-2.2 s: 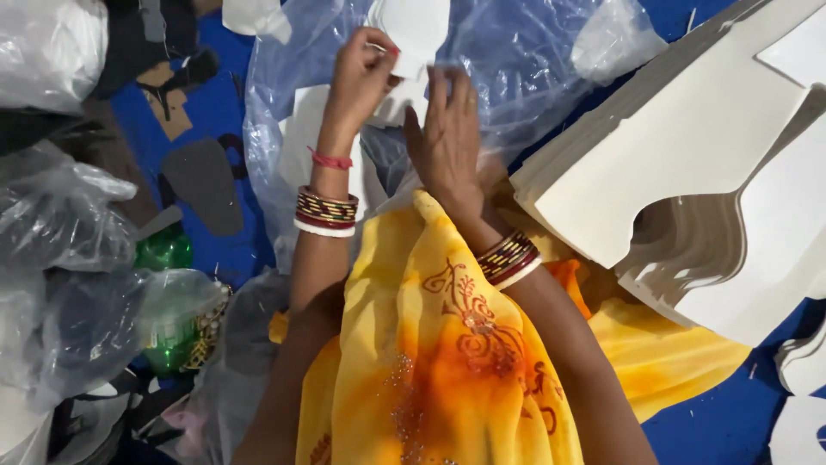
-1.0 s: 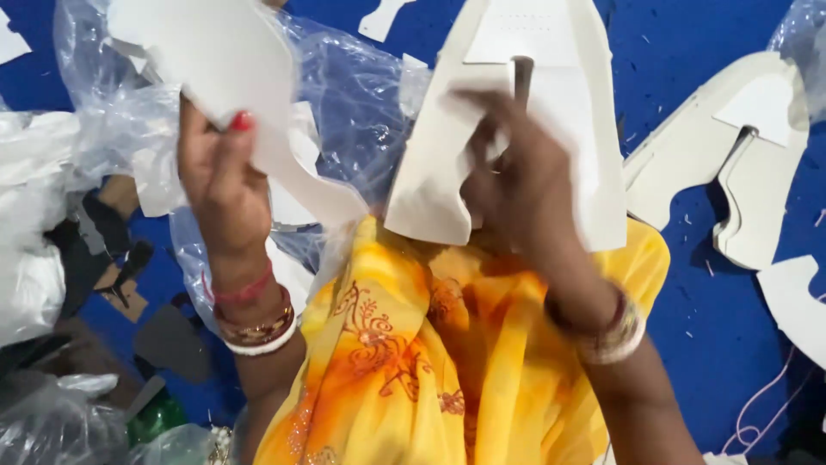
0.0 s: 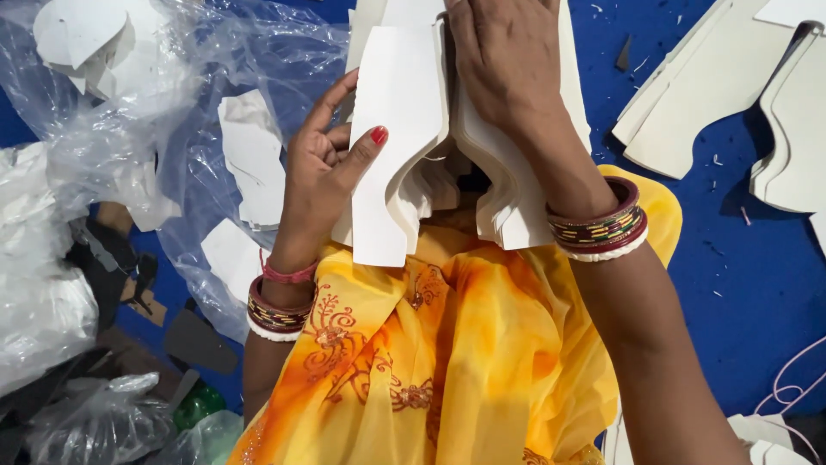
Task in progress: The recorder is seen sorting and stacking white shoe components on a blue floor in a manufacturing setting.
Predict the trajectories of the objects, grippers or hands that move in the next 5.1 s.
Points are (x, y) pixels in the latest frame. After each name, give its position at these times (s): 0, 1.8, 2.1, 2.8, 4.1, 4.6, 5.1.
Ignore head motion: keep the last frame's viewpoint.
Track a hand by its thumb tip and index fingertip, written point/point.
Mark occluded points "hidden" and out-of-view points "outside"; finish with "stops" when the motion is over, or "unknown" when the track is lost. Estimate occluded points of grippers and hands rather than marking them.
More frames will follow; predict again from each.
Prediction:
white curved shoe side piece: (394, 129) (379, 126) (379, 129) (380, 114) (427, 134) stops
cream U-shaped shoe upper: (749, 71) (749, 71) (749, 71) (749, 71) (749, 71) outside outside
left hand: (383, 136)/(359, 70) (375, 207)/(364, 153) (374, 201)/(369, 168) (394, 155)/(367, 117) (380, 164)/(383, 134) (319, 128)/(325, 90) (463, 19)/outside

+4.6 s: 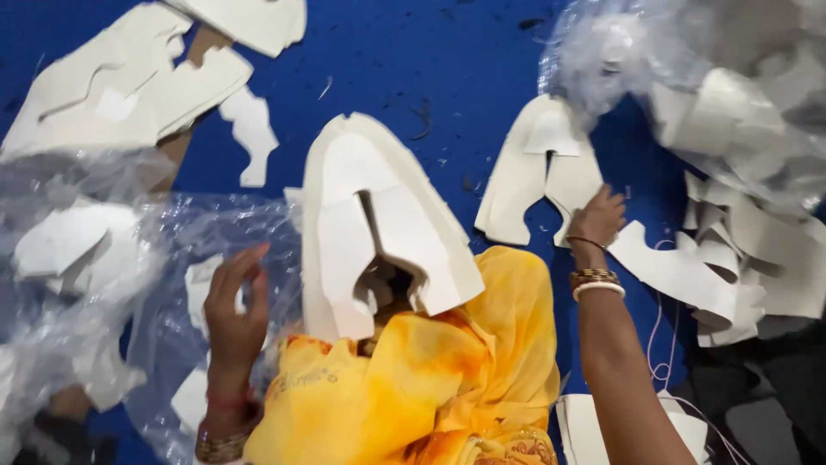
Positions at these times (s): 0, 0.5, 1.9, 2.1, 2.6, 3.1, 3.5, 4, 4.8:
cream U-shaped shoe upper: (551, 158) (505, 182) (334, 221) stops
white curved shoe side piece: (203, 287) (203, 287) (185, 298) (175, 300) (181, 320) (77, 314) (68, 298) (261, 232) (297, 248)
left hand: (258, 274)/(261, 249) (330, 198)/(331, 169) (212, 292)/(147, 298) (211, 303)/(144, 303) (154, 316)/(152, 323) (74, 340)/(72, 333) (29, 290)/(7, 289) (257, 242)/(239, 213) (295, 266)/(282, 236)
right hand: (576, 211)/(601, 193) (574, 173)/(578, 163) (410, 227)/(413, 207) (361, 230)/(359, 210) (165, 323)/(144, 312) (244, 360)/(207, 338) (215, 287)/(200, 275) (337, 184)/(329, 152) (338, 186)/(329, 160)

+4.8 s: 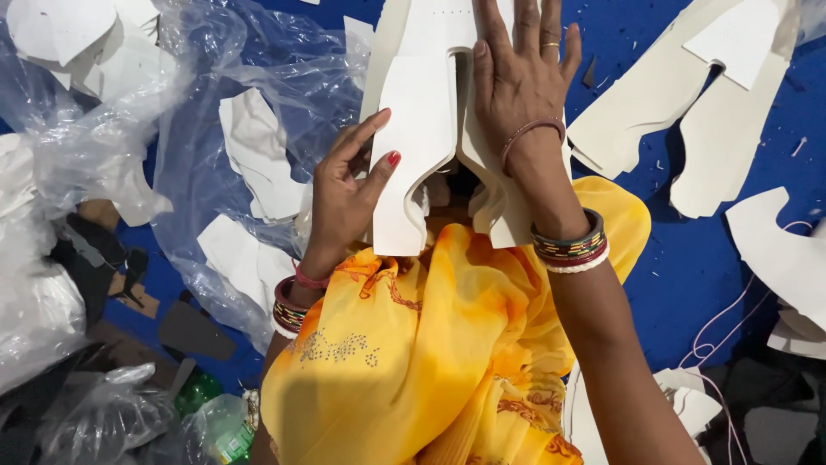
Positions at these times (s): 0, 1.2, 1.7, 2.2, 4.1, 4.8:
white curved shoe side piece: (413, 142) (392, 144) (394, 138) (390, 142) (362, 189) (362, 189)
white curved shoe side piece: (243, 265) (243, 265) (243, 265) (243, 265) (243, 265) (221, 243)
left hand: (398, 160)/(390, 111) (398, 185)/(374, 125) (382, 220)/(381, 205) (389, 206)/(370, 191) (281, 163)/(258, 163) (252, 252)/(240, 246)
right hand: (483, 46)/outside (432, 93)/(423, 54) unknown

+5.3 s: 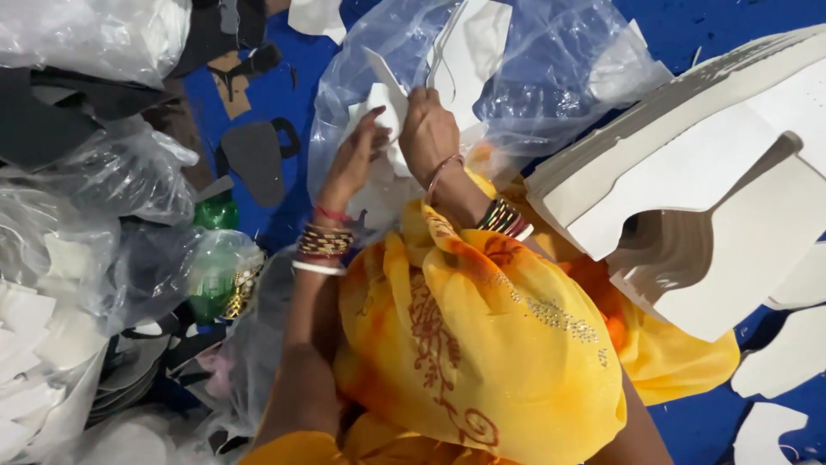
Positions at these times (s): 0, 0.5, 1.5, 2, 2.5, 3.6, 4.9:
white curved shoe side piece: (391, 110) (386, 115) (805, 126) outside (754, 254) (768, 240) (764, 242)
left hand: (374, 134)/(383, 117) (376, 118)/(390, 107) (587, 145)/(607, 50) (817, 211)/outside (755, 165)/(813, 155) (760, 187)/(806, 170) (728, 220)/(823, 164)
right hand: (413, 116)/(417, 107) (381, 180)/(406, 108) outside outside (781, 255)/(804, 244) (775, 243)/(825, 235) (723, 269)/outside

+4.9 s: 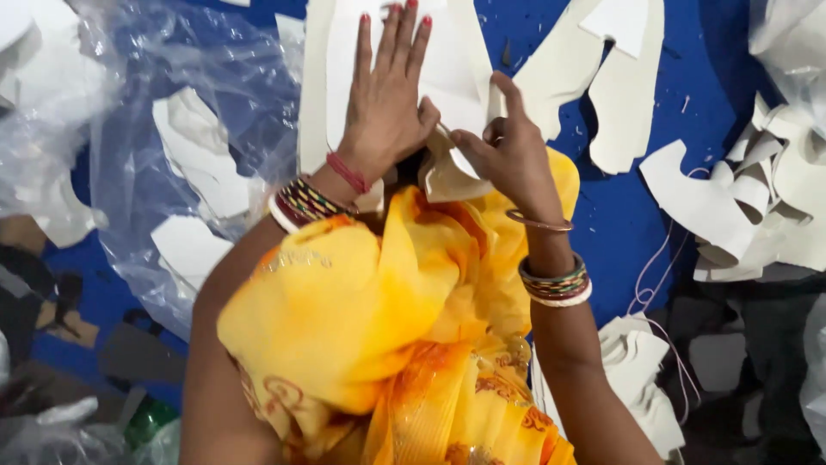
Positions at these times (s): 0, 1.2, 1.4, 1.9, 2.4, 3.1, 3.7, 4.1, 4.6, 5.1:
white curved shoe side piece: (458, 90) (445, 109) (460, 115) (461, 115) (461, 115) (461, 115) (461, 115) hidden hidden hidden
cream U-shaped shoe upper: (607, 65) (607, 65) (607, 65) (607, 65) (607, 65) (604, 65) outside (370, 85) (400, 85) (400, 85)
left hand: (429, 97)/(425, 13) (445, 161)/(411, 23) (440, 153)/(416, 33) (455, 174)/(412, 38) (455, 187)/(426, 29) (390, 73)/outside (333, 96)/(307, 35) (304, 156)/(255, 125) (225, 171)/(176, 178) (187, 177)/(185, 177)
right hand: (455, 133)/(502, 72) (457, 173)/(467, 152) (418, 153)/(443, 96) (447, 113)/(495, 46) (529, 50)/(528, 5) (646, 90)/(670, 79) (675, 20)/outside (463, 83)/(485, 37) (210, 152)/(163, 106) (245, 218)/(245, 201)

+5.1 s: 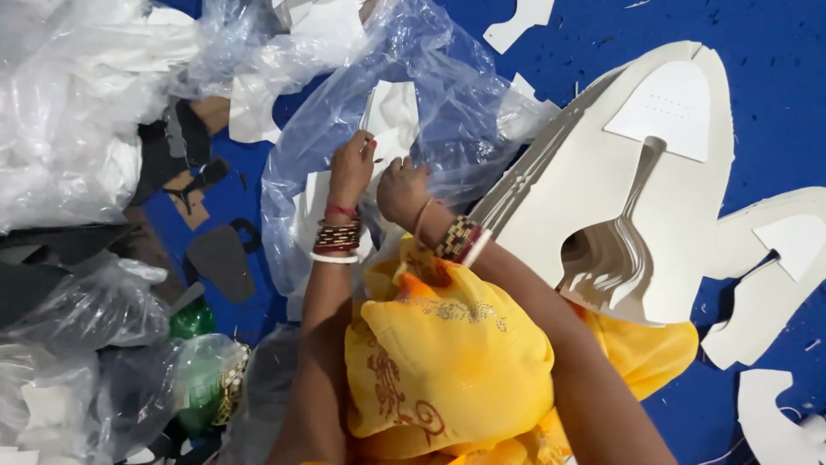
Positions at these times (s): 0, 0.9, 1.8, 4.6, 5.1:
white curved shoe side piece: (390, 123) (286, 43) (565, 100) (560, 160) (559, 138)
left hand: (374, 142)/(371, 140) (275, 29)/outside (575, 100)/(569, 63) (524, 205)/(530, 185) (567, 239)/(582, 164)
right hand: (390, 198)/(395, 184) (426, 92)/(369, 85) (742, 81)/(746, 72) unknown

